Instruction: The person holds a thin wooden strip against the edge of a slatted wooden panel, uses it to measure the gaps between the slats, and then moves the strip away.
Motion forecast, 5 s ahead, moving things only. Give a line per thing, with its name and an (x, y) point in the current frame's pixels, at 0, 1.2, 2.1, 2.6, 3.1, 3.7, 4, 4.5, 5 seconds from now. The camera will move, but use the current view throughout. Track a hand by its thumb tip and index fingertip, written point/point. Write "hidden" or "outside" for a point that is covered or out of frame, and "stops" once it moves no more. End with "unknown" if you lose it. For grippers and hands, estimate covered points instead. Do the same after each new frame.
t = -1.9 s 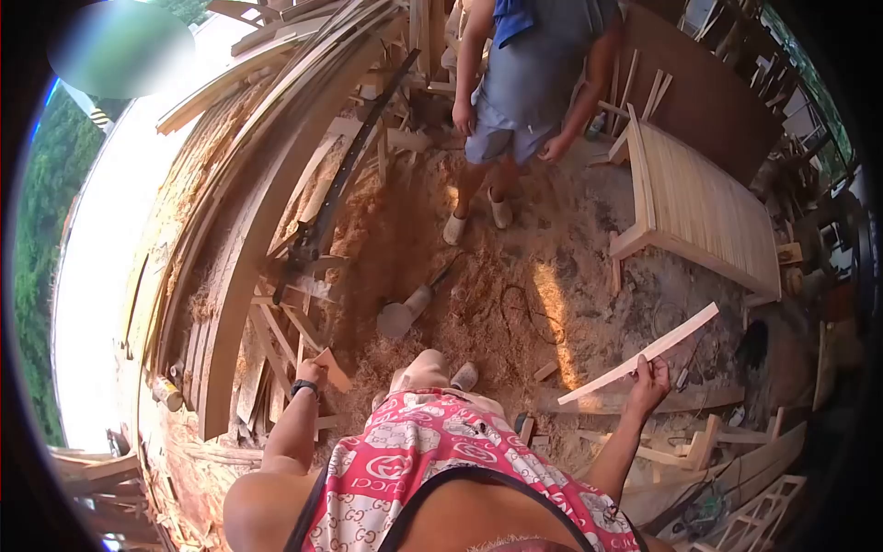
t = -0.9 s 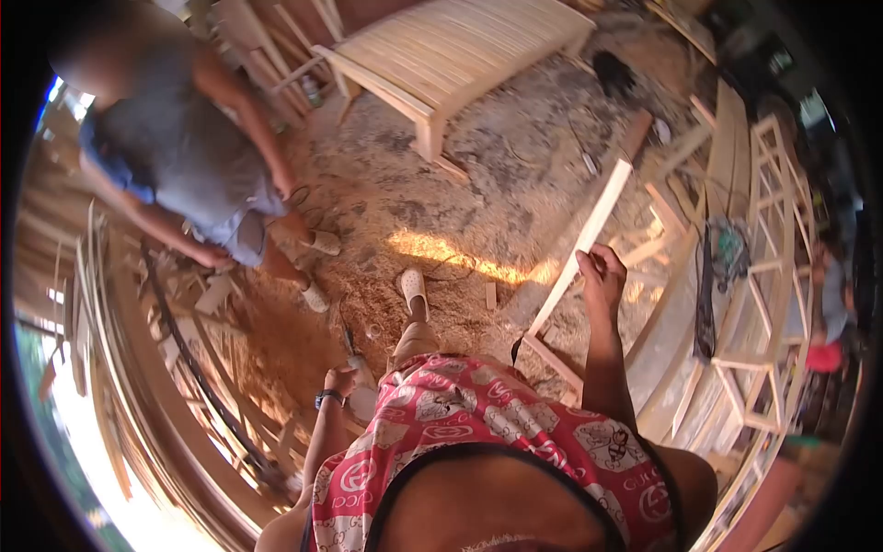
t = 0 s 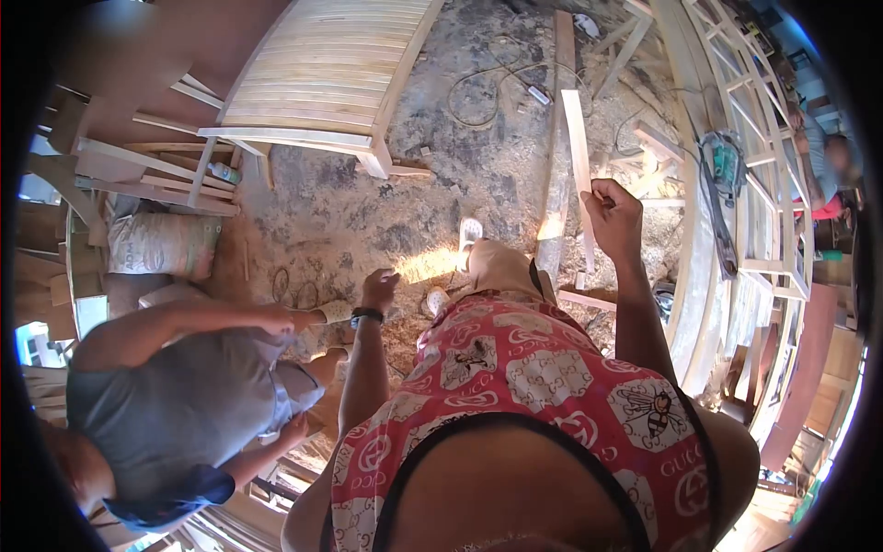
long thin wooden strip: (581, 179) (487, 1) outside outside outside outside outside outside outside
left hand: (397, 273)/(393, 272) outside outside outside outside outside outside outside outside
right hand: (585, 193)/(590, 190) (509, 19)/(507, 16) outside outside outside outside outside outside outside

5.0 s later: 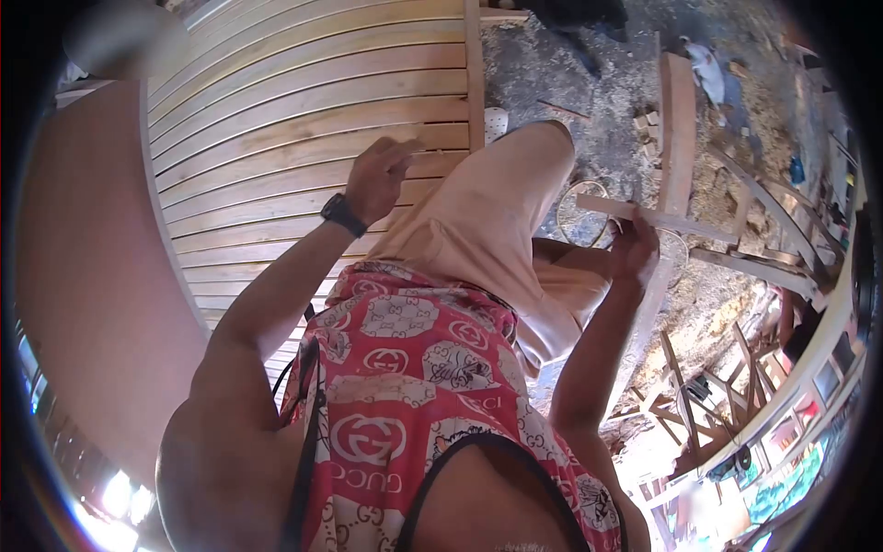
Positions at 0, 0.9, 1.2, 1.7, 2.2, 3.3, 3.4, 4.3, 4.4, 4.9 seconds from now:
long thin wooden strip: (657, 219) (661, 243) (678, 239) (700, 312) (672, 318) outside outside outside outside outside
short wooden strip: (418, 152) (488, 156) (518, 208) hidden hidden outside stops
left hand: (411, 164)/(415, 149) (478, 153)/(491, 126) (533, 178)/(547, 180) (606, 169)/(610, 145) (600, 220)/(616, 235) outside stops
right hand: (638, 212)/(634, 207) (588, 244)/(584, 220) (566, 258)/(563, 233) (622, 287)/(614, 270) (644, 302)/(645, 287) outside outside outside outside outside

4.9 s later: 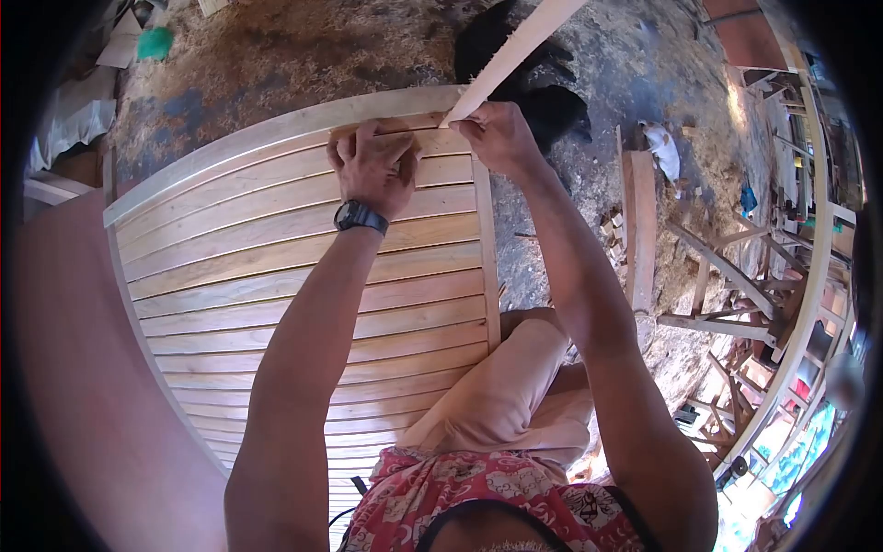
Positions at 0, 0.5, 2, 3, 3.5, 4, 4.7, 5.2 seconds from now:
long thin wooden strip: (513, 50) (521, 65) (506, 71) (500, 70) (504, 81) (541, 96) (537, 102) (523, 102)
short wooden strip: (400, 149) hidden (417, 180) (422, 159) (423, 160) (430, 191) stops
left hand: (415, 155)/(412, 141) (414, 154)/(410, 140) (434, 185)/(409, 135) (438, 180)/(430, 162) (433, 187)/(428, 163) (441, 208)/(426, 162) stops
right hand: (451, 125)/(449, 114) (470, 130)/(466, 122) (461, 150)/(454, 140) (459, 154)/(454, 144) (469, 151)/(465, 144) (468, 183)/(463, 174) stops

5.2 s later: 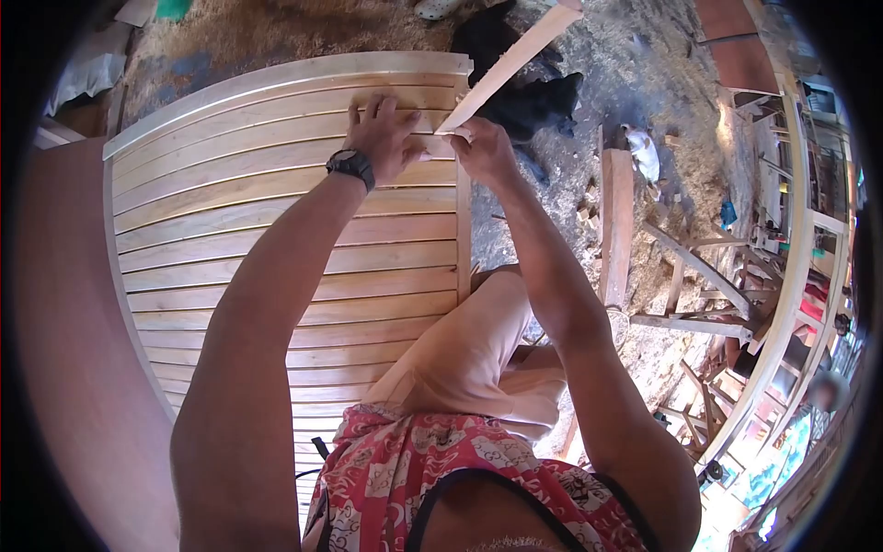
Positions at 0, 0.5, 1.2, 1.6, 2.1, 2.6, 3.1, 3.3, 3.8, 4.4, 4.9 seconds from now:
long thin wooden strip: (505, 66) (499, 65) (491, 59) (541, 90) (534, 94) (510, 95) (519, 108) (513, 107) (507, 97) (503, 93) (530, 76)
short wooden strip: (419, 138) (419, 138) (416, 136) (425, 136) (422, 138) (422, 158) (417, 172) (415, 170) (418, 168) (429, 169) (428, 160)
left hand: (421, 153)/(415, 114) (420, 155)/(414, 117) (418, 155)/(423, 144) (414, 158)/(422, 149) (412, 157)/(423, 143) (412, 159)/(421, 144) (423, 181)/(422, 146) (423, 185)/(420, 150) (424, 182)/(421, 149) (426, 183)/(426, 163) (419, 184)/(416, 169)
right hand: (450, 133)/(447, 125) (448, 130)/(445, 124) (452, 125)/(449, 117) (459, 153)/(456, 144) (456, 156)/(453, 148) (453, 155)/(452, 145) (452, 161)/(449, 155) (447, 162)/(446, 154) (446, 159)/(443, 149) stops

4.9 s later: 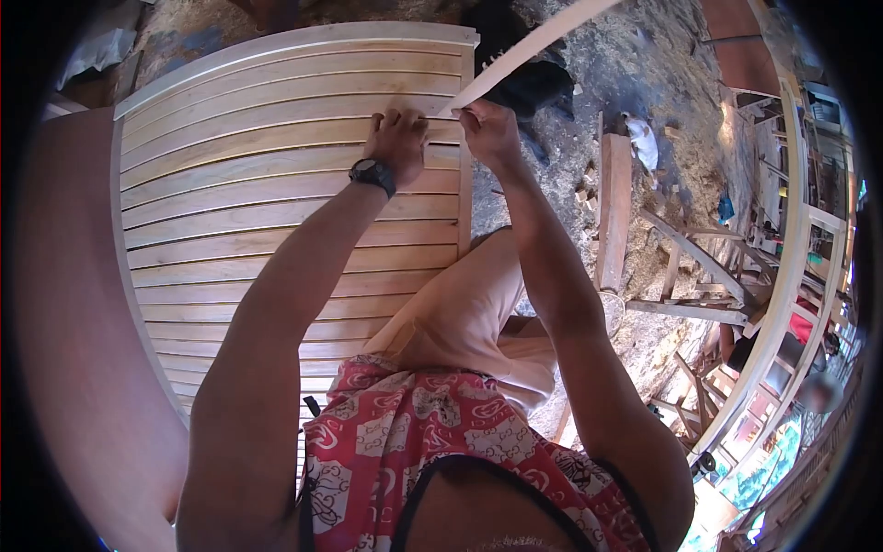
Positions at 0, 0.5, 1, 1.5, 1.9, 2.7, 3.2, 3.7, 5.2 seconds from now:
long thin wooden strip: (533, 44) (513, 112) (507, 101) (506, 95) (494, 83) (510, 111) (496, 134) (494, 131) (504, 166)
short wooden strip: (435, 119) (429, 151) (431, 151) (434, 150) (436, 152) (432, 179) (434, 179) (435, 180) (431, 203)
left hand: (426, 141)/(423, 127) (425, 161)/(422, 126) (427, 163)/(422, 129) (429, 163)/(426, 143) (429, 164)/(427, 157) (427, 186)/(425, 157) (425, 187)/(426, 160) (430, 187)/(430, 177) (425, 215)/(417, 196)
right hand: (454, 111)/(452, 103) (452, 144)/(448, 136) (451, 144)/(448, 130) (446, 142)/(444, 133) (446, 142)/(443, 136) (449, 166)/(446, 159) (446, 170)/(443, 158) (444, 170)/(440, 159) (445, 195)/(443, 187)

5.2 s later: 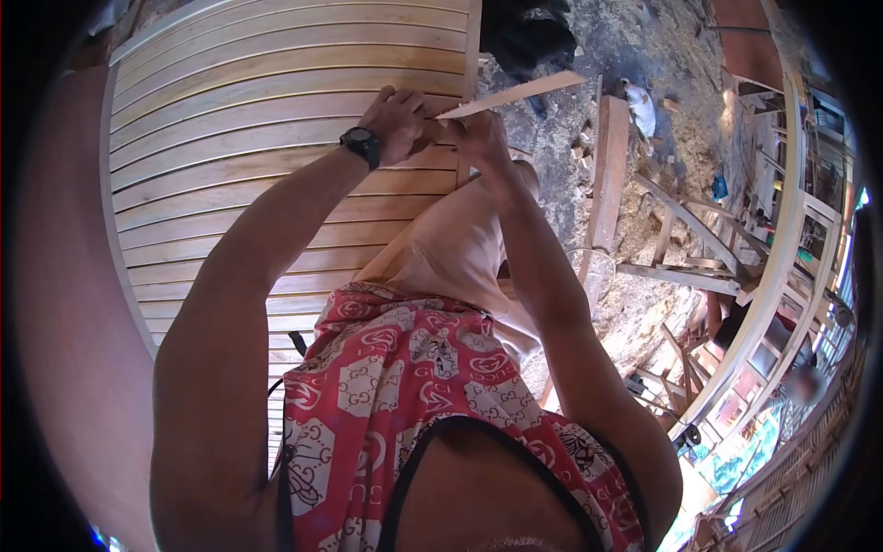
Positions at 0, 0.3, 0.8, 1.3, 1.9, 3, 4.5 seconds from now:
long thin wooden strip: (509, 95) (509, 92) (507, 89) (531, 86) (509, 132) (473, 135) (458, 114)
short wooden strip: (432, 128) (433, 129) (433, 128) (435, 151) stops
left hand: (425, 140)/(418, 122) (427, 142)/(417, 129) (424, 139)/(425, 126) (419, 155)/(420, 135) (422, 166)/(422, 132) (423, 171)/(426, 139) (424, 173)/(433, 151)
right hand: (448, 119)/(446, 112) (449, 119)/(449, 105) (448, 118)/(443, 107) (451, 134)/(448, 129) (445, 144)/(446, 137) (452, 147)/(455, 142) (446, 145)/(445, 136)

